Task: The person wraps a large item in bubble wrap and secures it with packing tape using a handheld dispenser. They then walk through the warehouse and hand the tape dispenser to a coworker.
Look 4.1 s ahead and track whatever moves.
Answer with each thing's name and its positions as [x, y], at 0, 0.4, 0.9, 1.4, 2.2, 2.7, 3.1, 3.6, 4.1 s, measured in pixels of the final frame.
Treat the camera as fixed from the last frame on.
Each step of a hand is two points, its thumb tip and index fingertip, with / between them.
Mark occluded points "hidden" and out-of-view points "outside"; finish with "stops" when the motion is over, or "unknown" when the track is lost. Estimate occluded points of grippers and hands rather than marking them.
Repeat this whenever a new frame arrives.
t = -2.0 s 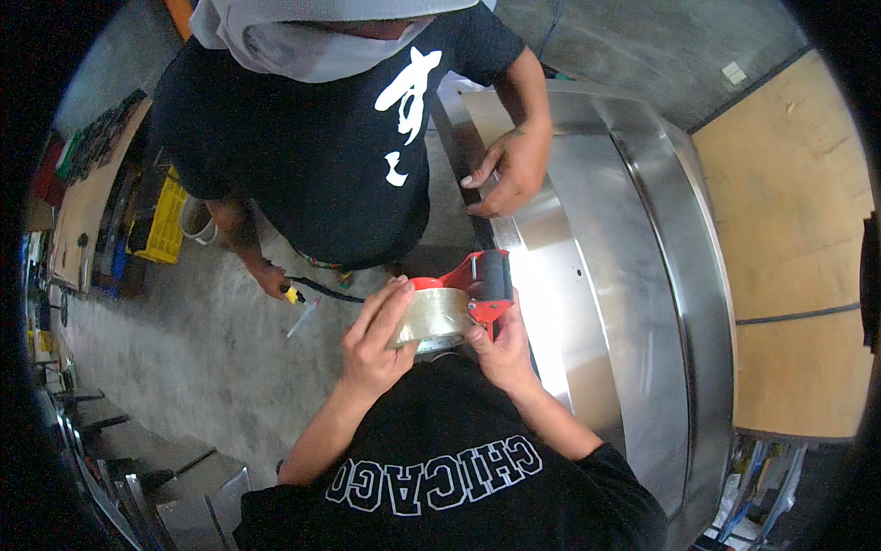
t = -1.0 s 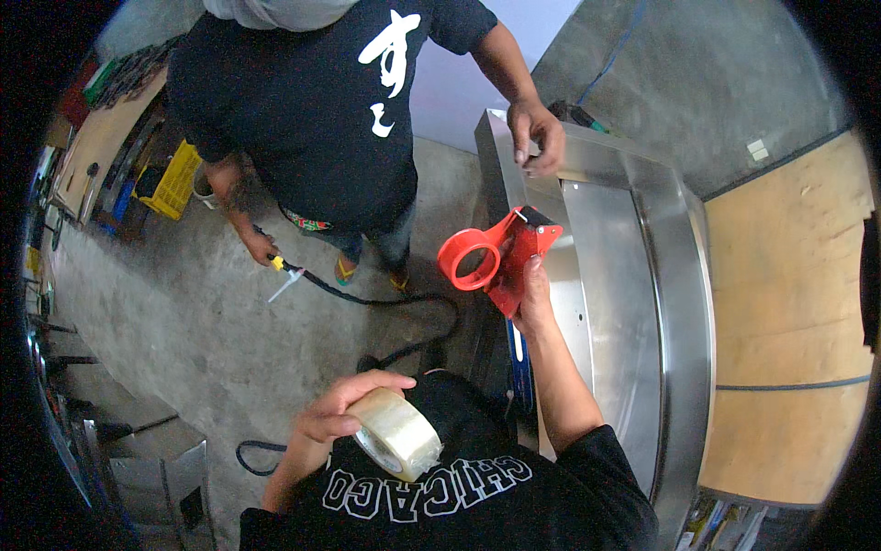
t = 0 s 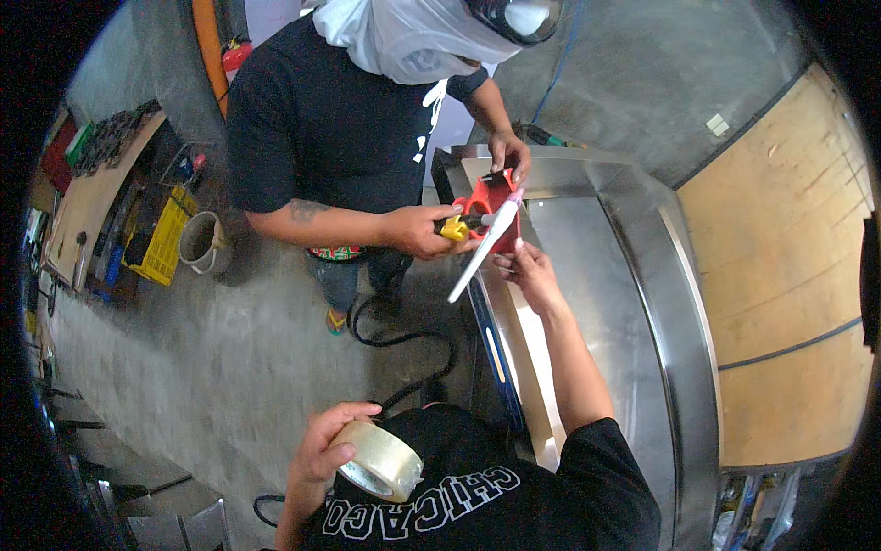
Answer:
red tape dispenser: [494, 209] [420, 139] stops
clear packing tape roll: [377, 460] [349, 449] [355, 433] [343, 466] [332, 461] [331, 467] [332, 472] hidden hidden
left hand: [351, 450]/[372, 410] [313, 421]/[334, 403] [320, 412]/[338, 412] [311, 452]/[325, 456] [308, 449]/[318, 456] [315, 461]/[319, 472] [318, 462]/[324, 475] stops
right hand: [523, 240]/[505, 243] [583, 294]/[571, 295] [575, 263]/[569, 257] [426, 398]/[416, 384] [371, 435]/[365, 418] [362, 456]/[354, 439] [357, 446]/[349, 431] stops

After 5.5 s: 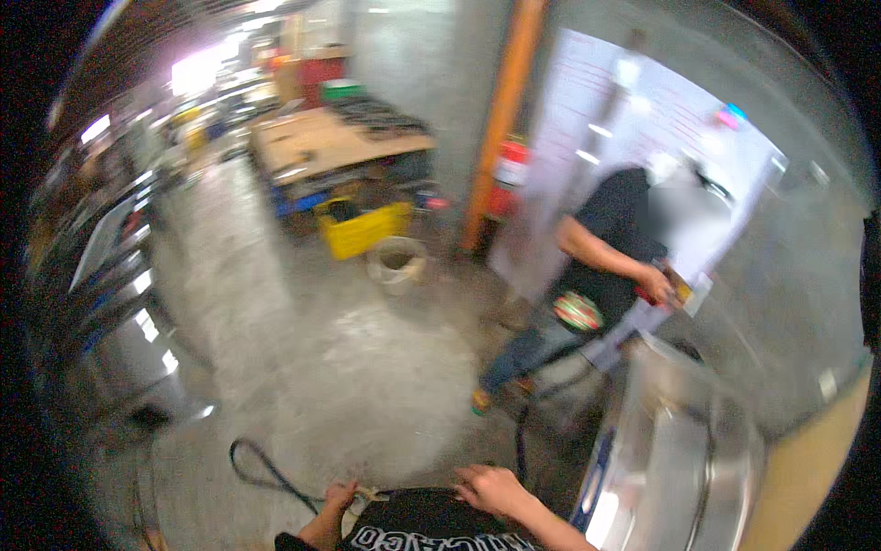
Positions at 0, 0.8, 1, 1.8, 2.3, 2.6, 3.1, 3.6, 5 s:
clear packing tape roll: hidden [348, 494] [346, 494] [346, 487] [357, 421] [384, 372] [383, 332] [357, 335] [410, 321]
left hand: [348, 481]/[339, 495] [346, 479]/[325, 484] [342, 477]/[322, 484] [341, 473]/[335, 486] [334, 395]/[346, 395] [361, 351]/[368, 350] [377, 315]/[380, 314] [370, 325]/[367, 334] [421, 336]/[418, 324]
right hand: [450, 489]/[451, 473] [453, 494]/[457, 482] [450, 495]/[454, 484] [443, 482]/[444, 467] [381, 452]/[398, 416] [378, 385]/[396, 369] [377, 343]/[394, 328] [342, 327]/[368, 338] [373, 412]/[386, 431]

